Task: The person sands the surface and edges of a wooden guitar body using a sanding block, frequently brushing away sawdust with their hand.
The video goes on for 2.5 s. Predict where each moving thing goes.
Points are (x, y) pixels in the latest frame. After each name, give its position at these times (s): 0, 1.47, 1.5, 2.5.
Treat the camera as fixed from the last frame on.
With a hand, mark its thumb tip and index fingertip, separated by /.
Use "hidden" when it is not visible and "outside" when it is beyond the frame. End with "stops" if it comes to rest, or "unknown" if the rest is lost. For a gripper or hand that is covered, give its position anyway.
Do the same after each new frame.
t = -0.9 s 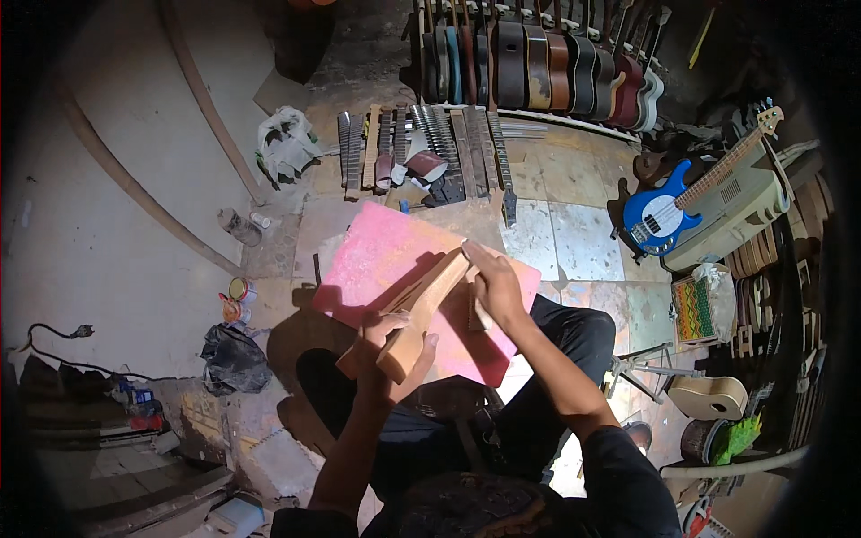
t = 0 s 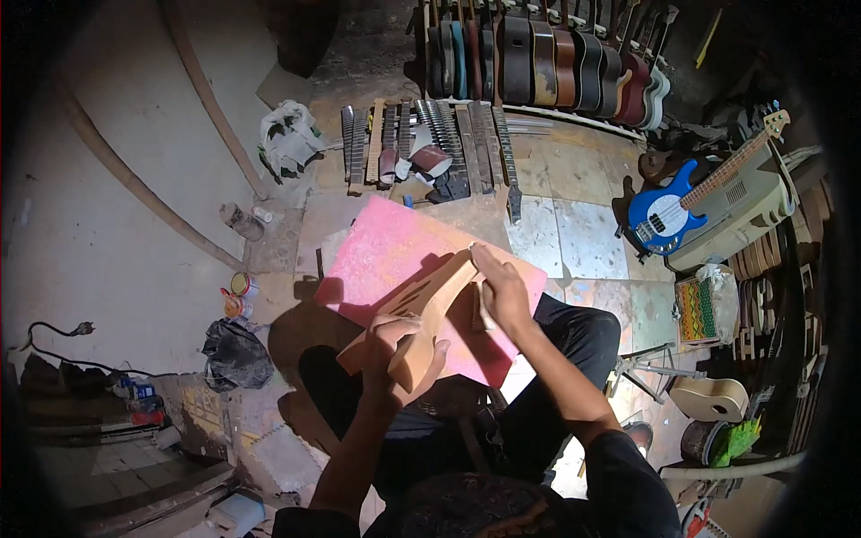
light wooden guitar neck: (432, 313) (414, 305) (413, 306) (417, 300)
small pale sanding pad: (475, 254) (437, 290) (433, 294) (471, 251)
left hand: (433, 344)/(405, 326) (413, 329)/(381, 311) (415, 329)/(384, 312) (421, 325)/(393, 310)
right hand: (470, 293)/(452, 269) (454, 311)/(436, 286) (457, 309)/(439, 284) (475, 286)/(465, 260)

